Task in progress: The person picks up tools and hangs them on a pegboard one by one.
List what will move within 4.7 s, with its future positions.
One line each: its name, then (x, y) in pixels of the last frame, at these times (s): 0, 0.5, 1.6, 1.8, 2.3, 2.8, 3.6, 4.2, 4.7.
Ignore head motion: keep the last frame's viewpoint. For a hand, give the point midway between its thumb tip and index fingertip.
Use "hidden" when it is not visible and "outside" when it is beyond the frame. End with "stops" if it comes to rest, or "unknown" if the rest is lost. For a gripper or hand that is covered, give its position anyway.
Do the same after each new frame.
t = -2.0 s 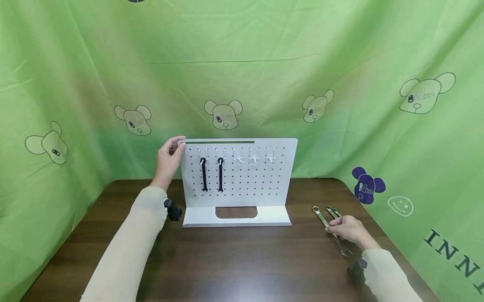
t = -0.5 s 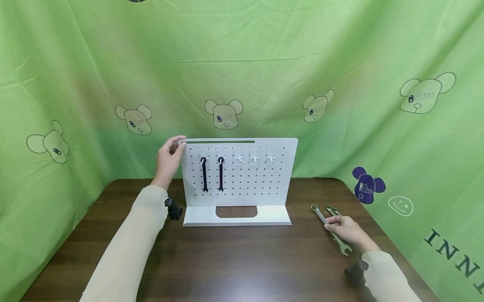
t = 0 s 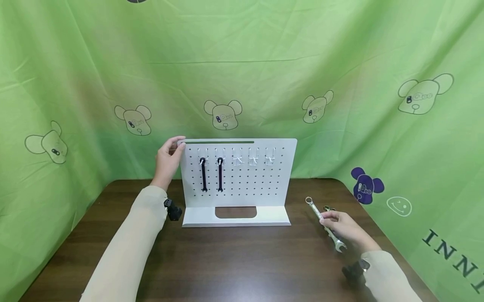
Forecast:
large silver combination wrench: (324, 223) (313, 217) (282, 207) (276, 205) (263, 199) (254, 191) (248, 188) (242, 187) (241, 183)
right hand: (333, 220) (322, 215) (292, 204) (287, 203) (273, 198) (265, 189) (258, 185) (254, 184) (251, 182)

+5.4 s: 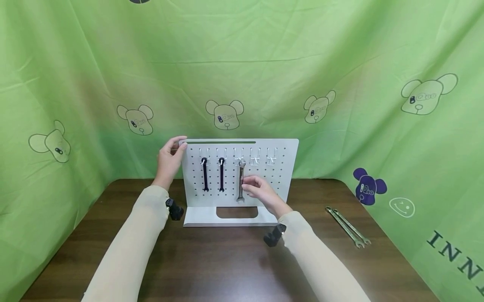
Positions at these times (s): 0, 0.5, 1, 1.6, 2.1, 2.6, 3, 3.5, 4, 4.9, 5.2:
right hand: (255, 183) (265, 189) (275, 196) (288, 203) (306, 211) (330, 216) (349, 222) (355, 224) (358, 224) (354, 224) (353, 226)

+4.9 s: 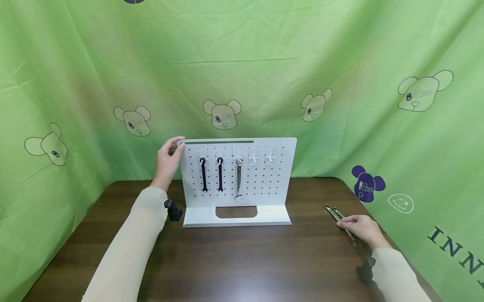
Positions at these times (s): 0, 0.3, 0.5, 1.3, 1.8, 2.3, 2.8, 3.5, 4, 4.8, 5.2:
medium silver combination wrench: (342, 224) (341, 224) (341, 224) (342, 224) (342, 224) (343, 223) (342, 221) (333, 214) (323, 211) (299, 203) (285, 199)
right hand: (353, 222) (352, 223) (352, 223) (352, 222) (352, 222) (353, 221) (353, 218) (342, 214) (332, 210) (310, 203) (297, 198)

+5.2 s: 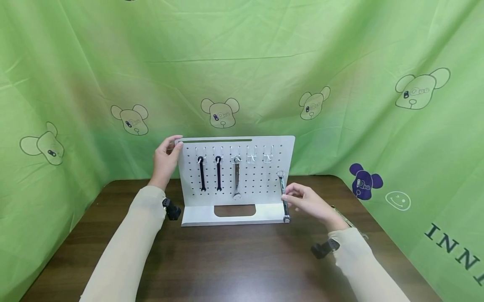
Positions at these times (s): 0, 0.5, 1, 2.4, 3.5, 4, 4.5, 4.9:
medium silver combination wrench: (284, 197) (269, 192) (259, 188) (254, 182) (251, 177) stops
right hand: (295, 197) (281, 191) (271, 187) (266, 182) (270, 182) (273, 187) (284, 193) (294, 198)

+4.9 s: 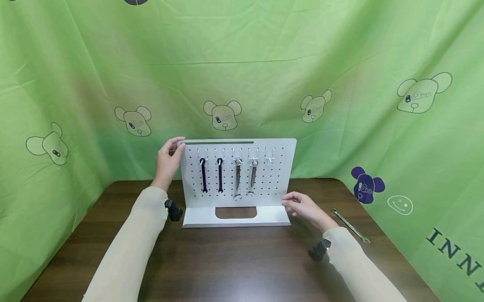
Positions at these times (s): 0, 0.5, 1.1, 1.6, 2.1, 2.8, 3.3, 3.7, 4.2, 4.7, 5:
right hand: (295, 201) (311, 207) (333, 211) (352, 215) (359, 218) (358, 222) stops

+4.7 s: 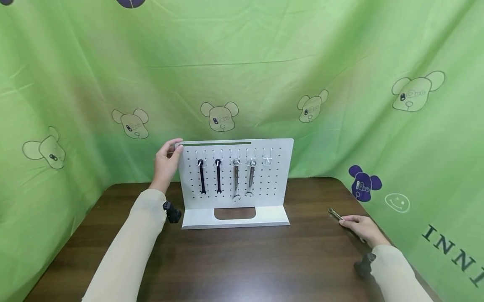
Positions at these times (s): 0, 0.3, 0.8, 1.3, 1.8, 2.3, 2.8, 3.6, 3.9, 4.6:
slim silver combination wrench: (347, 225) (346, 224) (347, 222) (337, 216) (318, 204) (299, 197) (283, 192) (272, 184) stops
right hand: (354, 220) (354, 219) (355, 217) (345, 211) (327, 199) (311, 193) (296, 188) (285, 180) stops

